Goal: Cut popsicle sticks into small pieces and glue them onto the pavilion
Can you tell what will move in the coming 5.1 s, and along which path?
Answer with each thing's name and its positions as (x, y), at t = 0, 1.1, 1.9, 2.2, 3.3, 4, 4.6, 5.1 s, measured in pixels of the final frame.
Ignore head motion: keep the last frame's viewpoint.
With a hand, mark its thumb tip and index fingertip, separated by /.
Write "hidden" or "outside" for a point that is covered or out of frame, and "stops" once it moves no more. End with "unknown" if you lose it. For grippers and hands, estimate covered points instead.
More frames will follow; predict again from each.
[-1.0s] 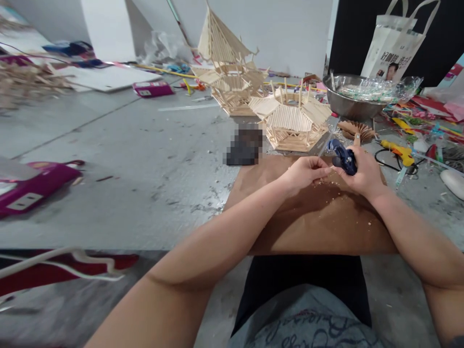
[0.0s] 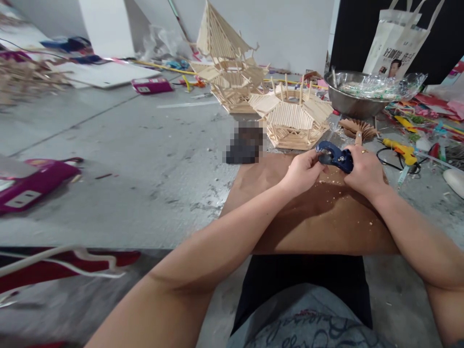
dark blue hand cutter: (338, 158) (337, 159) (337, 160) (337, 159) (347, 151) (339, 158) stops
right hand: (344, 167)/(344, 151) (342, 170)/(344, 156) (342, 171)/(345, 163) (340, 170)/(344, 167) (348, 162)/(352, 147) (347, 169)/(347, 154) stops

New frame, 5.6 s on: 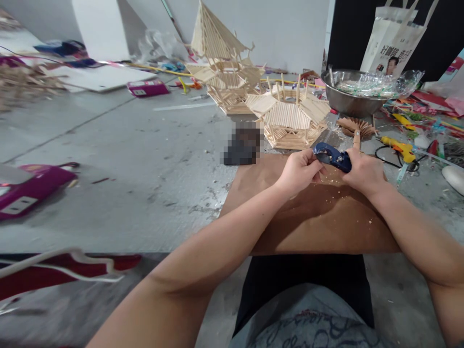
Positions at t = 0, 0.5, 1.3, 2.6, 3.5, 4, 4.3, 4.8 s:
short wooden stick piece: (318, 156) (320, 155) (319, 156) (320, 159) (324, 157) (308, 154) hidden hidden
left hand: (327, 162)/(323, 166) (325, 162)/(322, 165) (323, 165)/(323, 166) (326, 162)/(322, 166) (323, 163)/(322, 170) (307, 160)/(306, 167) (293, 164)/(291, 165) (310, 169)/(316, 167)
right hand: (344, 169)/(346, 158) (342, 170)/(343, 153) (342, 170)/(344, 158) (341, 169)/(344, 161) (342, 162)/(351, 149) (337, 169)/(346, 157) (336, 169)/(346, 158) (339, 164)/(345, 147)

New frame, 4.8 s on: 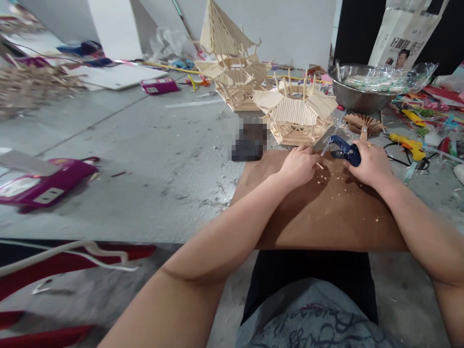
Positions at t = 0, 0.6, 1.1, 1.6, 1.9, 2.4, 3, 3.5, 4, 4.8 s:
short wooden stick piece: (320, 165) (322, 165) (329, 151) stops
left hand: (316, 165)/(322, 164) (322, 168)/(321, 166) (329, 155)/(333, 153) (331, 161)/(334, 157) (331, 161)/(333, 159) (329, 154)/(327, 155) (332, 159)/(335, 158) (330, 161)/(332, 161) stops
right hand: (345, 161)/(352, 143) (345, 163)/(348, 146) (343, 162)/(347, 143) (342, 165)/(347, 148) (342, 163)/(348, 149) (344, 160)/(350, 146) (343, 164)/(348, 148) (341, 165)/(348, 151) (344, 166)/(348, 154) (349, 167)/(351, 158)

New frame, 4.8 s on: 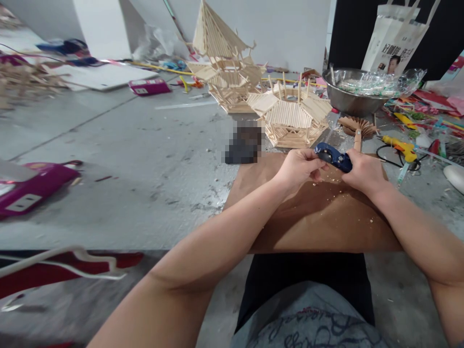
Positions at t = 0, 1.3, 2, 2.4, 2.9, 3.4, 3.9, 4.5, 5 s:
dark blue hand cutter: (336, 158) (338, 156) (337, 157) (336, 158) (337, 159) (337, 159) (336, 159) (347, 161) (348, 150)
left hand: (324, 163)/(324, 165) (330, 165)/(328, 167) (326, 165)/(327, 165) (326, 166)/(325, 166) (324, 166)/(325, 167) (325, 165)/(325, 167) (321, 165)/(323, 167) (313, 156)/(314, 159) (320, 160)/(320, 164)
right hand: (344, 169)/(346, 160) (343, 167)/(347, 160) (341, 169)/(342, 152) (343, 170)/(343, 155) (343, 170)/(344, 158) (344, 171)/(346, 160) (341, 170)/(343, 161) (361, 164)/(356, 147) (351, 161)/(352, 139)

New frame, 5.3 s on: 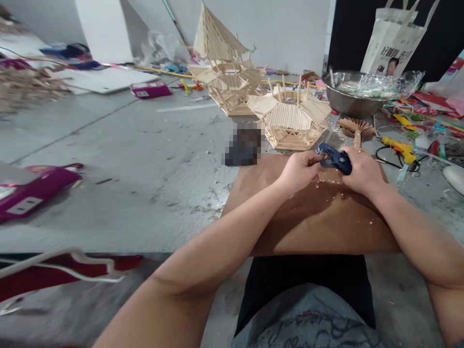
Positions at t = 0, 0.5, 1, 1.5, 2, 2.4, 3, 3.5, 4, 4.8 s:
right hand: (342, 171)/(339, 152) (343, 172)/(339, 156) (343, 173)/(341, 159) (342, 174)/(340, 159) (343, 172)/(342, 159) (342, 171)/(344, 159) (344, 172)/(345, 162) (341, 170)/(344, 159) (343, 174)/(342, 166) (343, 169)/(347, 160)

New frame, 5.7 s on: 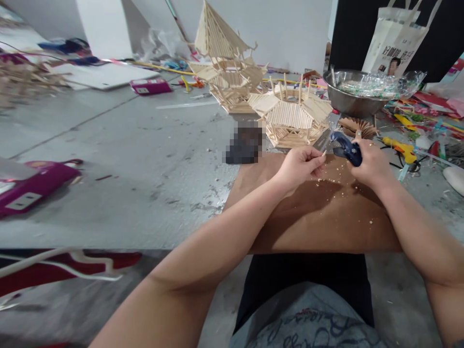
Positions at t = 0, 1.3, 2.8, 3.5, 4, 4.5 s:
dark blue hand cutter: (349, 150) (337, 160) (340, 159) (338, 166) (334, 166) (334, 166)
short wooden stick piece: (324, 153) (320, 157) (325, 152) (326, 156) (330, 165) (330, 164)
right hand: (351, 161)/(352, 143) (336, 171)/(340, 158) (335, 171)/(348, 158) (333, 170)/(342, 156) (332, 167)/(330, 170) (332, 166)/(328, 170)

